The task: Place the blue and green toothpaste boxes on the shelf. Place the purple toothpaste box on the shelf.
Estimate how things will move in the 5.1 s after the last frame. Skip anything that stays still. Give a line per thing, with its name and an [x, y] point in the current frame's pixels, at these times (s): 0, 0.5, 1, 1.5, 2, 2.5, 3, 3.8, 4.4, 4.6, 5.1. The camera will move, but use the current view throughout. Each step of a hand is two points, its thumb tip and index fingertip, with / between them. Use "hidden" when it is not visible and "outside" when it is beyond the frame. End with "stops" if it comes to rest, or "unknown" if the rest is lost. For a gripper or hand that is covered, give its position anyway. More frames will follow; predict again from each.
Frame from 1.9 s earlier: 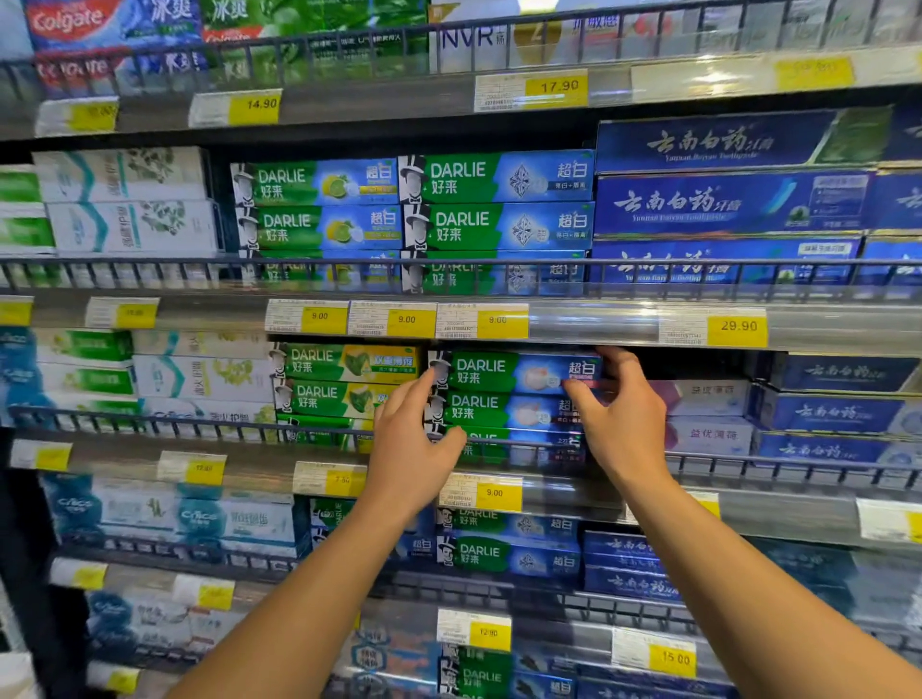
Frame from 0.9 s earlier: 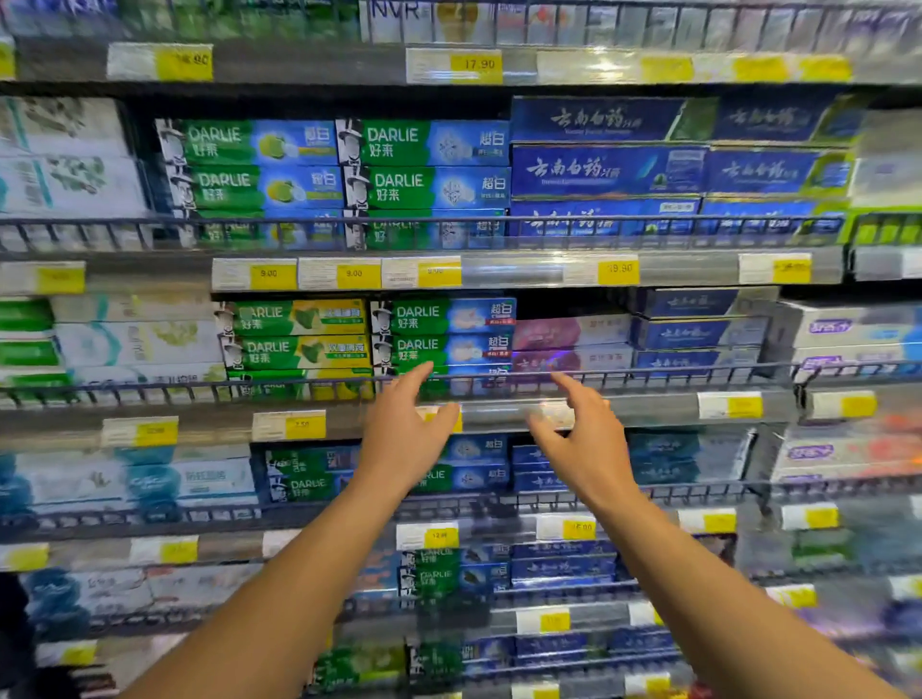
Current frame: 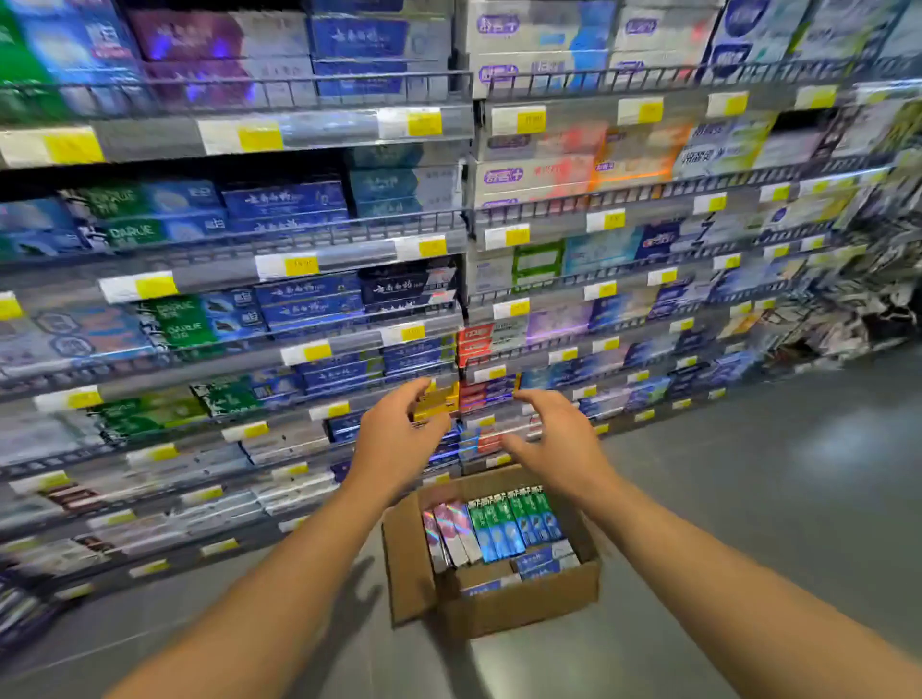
purple and white toothpaste box: [467, 532] [467, 532] [467, 532] [467, 532] [464, 528] [467, 528] [468, 525] [515, 483] [519, 489] [509, 494] [357, 482]
purple and white toothpaste box: [449, 535] [449, 535] [449, 535] [449, 535] [450, 535] [453, 535] [444, 533] [464, 480] [433, 495] [392, 497] [162, 524]
left hand: [447, 410]/[429, 375] [498, 462]/[502, 439] [484, 497]/[469, 488] [469, 542]/[460, 537] [460, 558]/[450, 551] [473, 560]/[455, 556] [458, 548]/[443, 549] [445, 506]/[435, 488] [410, 540]/[402, 520] [395, 564]/[390, 545] [202, 586]/[200, 542]
right hand: [502, 435]/[514, 393] [542, 481]/[545, 449] [522, 489]/[520, 471] [491, 543]/[489, 529] [481, 558]/[478, 541] [479, 557]/[478, 537] [465, 558]/[479, 539] [529, 481]/[534, 469] [530, 473]/[535, 442] [521, 474]/[526, 439] [375, 438]/[389, 411]

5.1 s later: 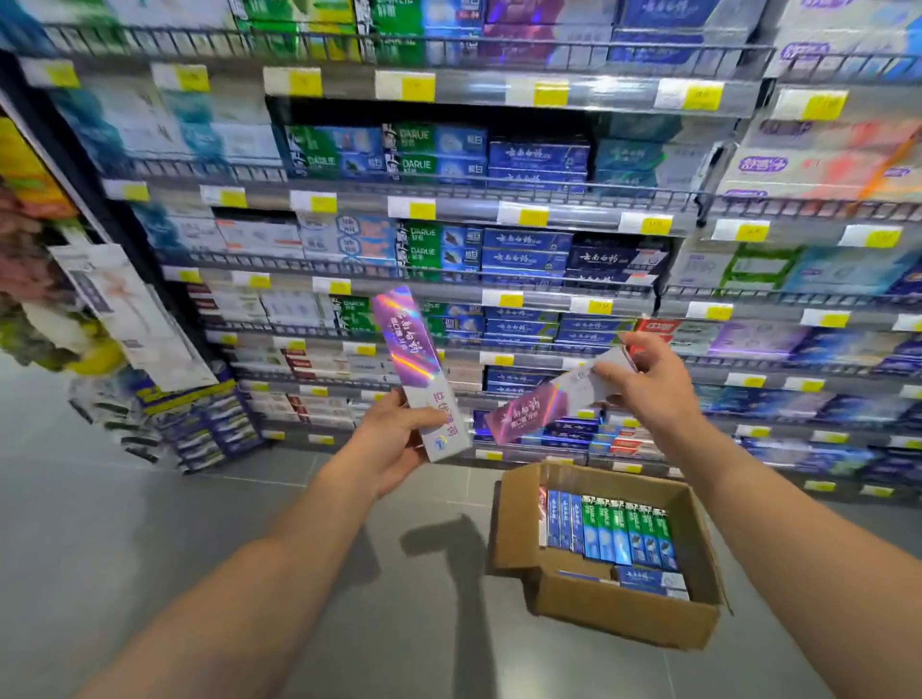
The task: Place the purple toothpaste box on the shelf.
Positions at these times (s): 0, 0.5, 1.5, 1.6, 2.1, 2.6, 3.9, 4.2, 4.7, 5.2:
purple and white toothpaste box: [562, 396] [432, 237] outside outside [562, 12] [555, 34] stops
purple and white toothpaste box: [419, 373] [292, 212] outside outside outside outside [526, 57] [530, 73] [544, 54] [578, 8]
left hand: [445, 422]/[444, 393] [305, 247]/[302, 235] [419, 21]/outside [434, 19]/outside [462, 22]/[459, 1] [478, 31]/[474, 10] [484, 21]/[480, 38] [474, 42]/[473, 42] [478, 53]/[478, 47] [505, 7]/outside
right hand: [594, 363]/[609, 346] [483, 207]/[488, 192] outside outside outside [605, 14]/outside [566, 98]/[574, 67] [579, 87]/[579, 65] [610, 31]/[609, 22] [627, 18]/outside

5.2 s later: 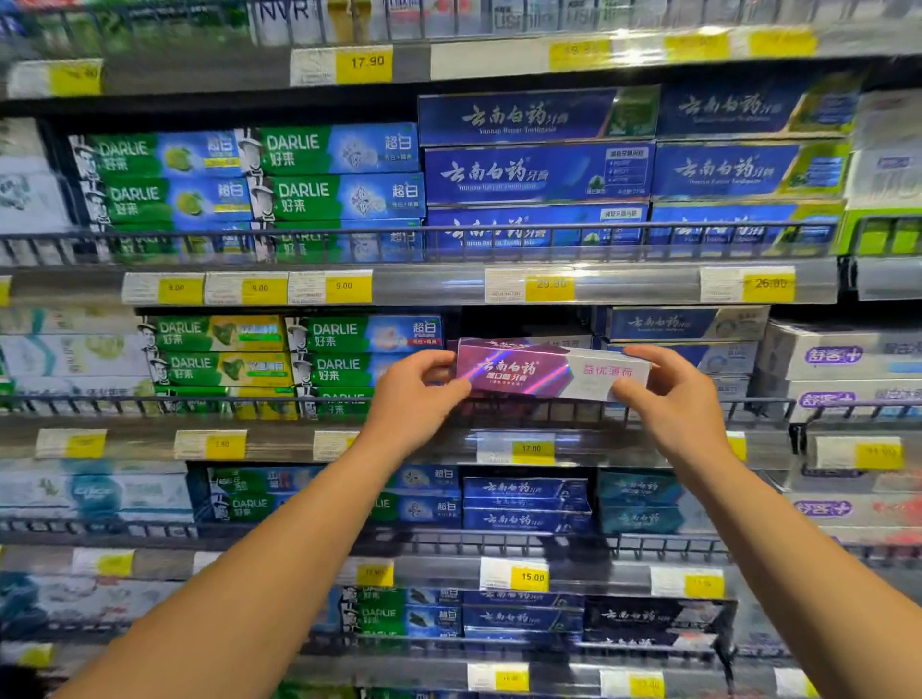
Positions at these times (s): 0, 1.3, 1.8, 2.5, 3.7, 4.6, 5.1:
purple and white toothpaste box: [552, 372] [531, 368] [530, 365] [528, 383] stops
left hand: [466, 381]/[458, 356] [490, 409]/[475, 342] [485, 399]/[477, 347] outside outside outside outside
right hand: [613, 386]/[620, 351] [591, 371]/[598, 344] [593, 374]/[617, 338] outside outside outside outside

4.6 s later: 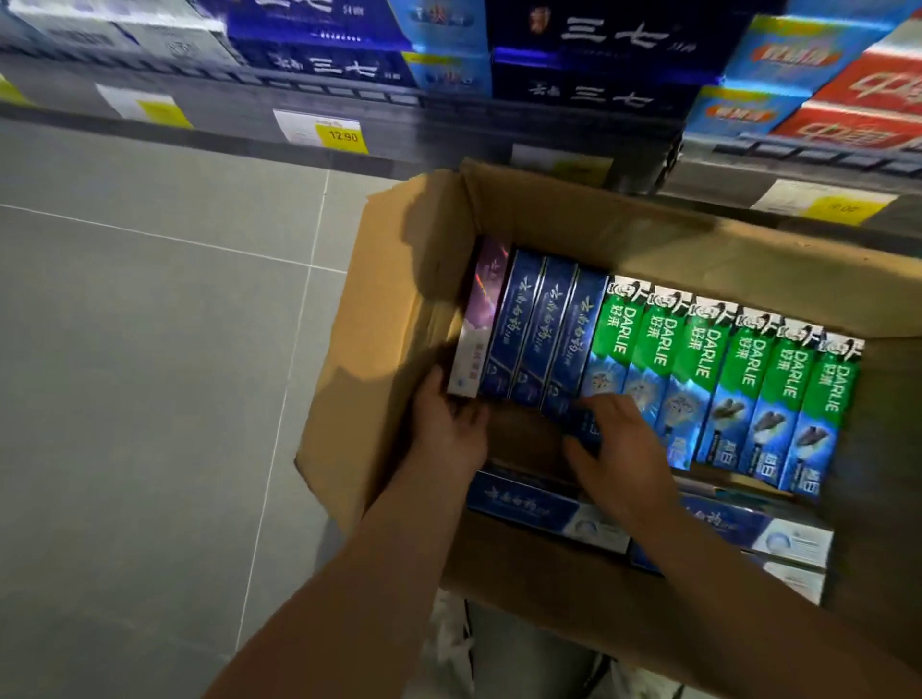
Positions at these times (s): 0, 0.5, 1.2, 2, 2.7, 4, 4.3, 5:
left hand: [451, 365]/[468, 373] [505, 380]/[499, 392] unknown

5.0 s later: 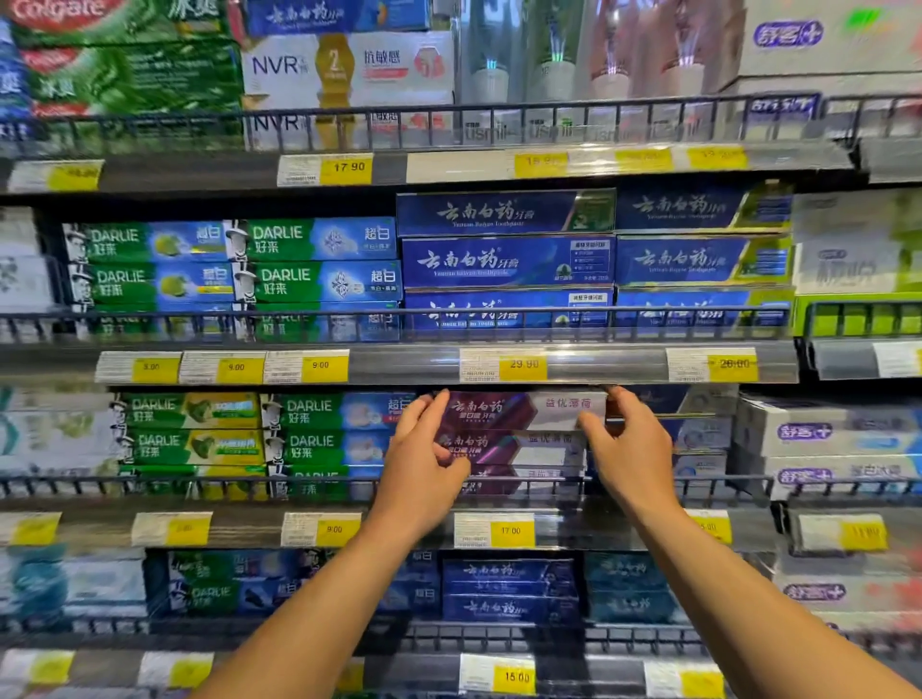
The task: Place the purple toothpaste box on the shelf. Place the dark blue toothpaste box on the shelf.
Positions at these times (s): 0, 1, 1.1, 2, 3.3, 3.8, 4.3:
purple and white toothpaste box: [523, 411] [505, 408] [506, 407] [500, 407] hidden hidden hidden
left hand: [462, 454]/[444, 388] [454, 467]/[441, 391] [454, 468]/[442, 394] [457, 495]/[446, 424] outside outside outside
right hand: [585, 412]/[606, 386] [565, 409]/[586, 390] [565, 410]/[584, 391] [565, 457]/[593, 402] outside outside outside

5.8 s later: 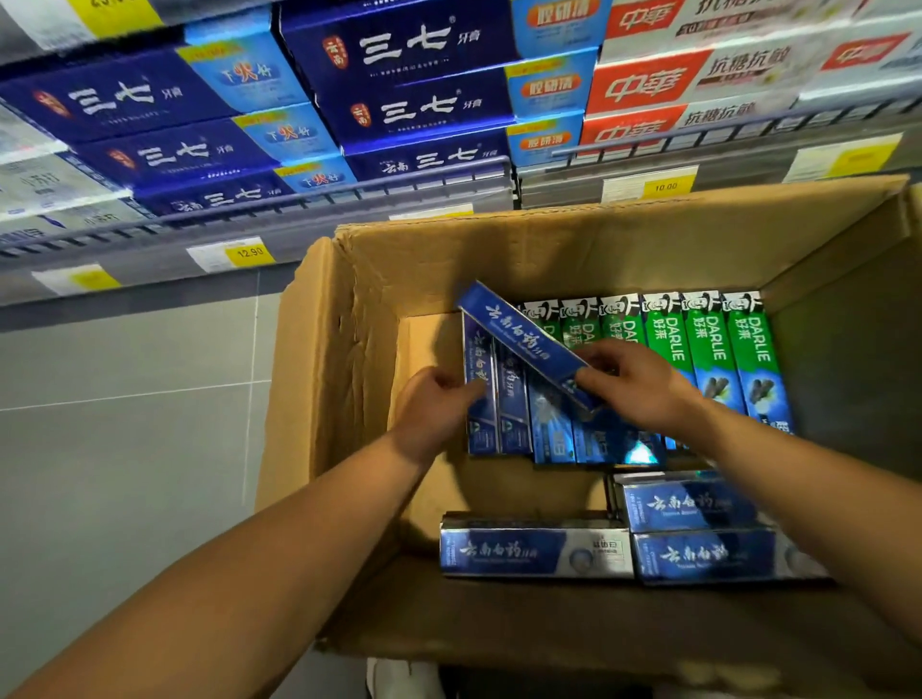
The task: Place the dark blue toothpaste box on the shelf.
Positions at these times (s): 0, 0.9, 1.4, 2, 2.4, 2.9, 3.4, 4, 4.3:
dark blue toothpaste box: [532, 347] [567, 354] hidden hidden hidden hidden hidden hidden hidden
left hand: [485, 380]/[466, 375] [480, 411]/[447, 381] unknown
right hand: [574, 370]/[565, 366] [599, 377]/[600, 358] unknown

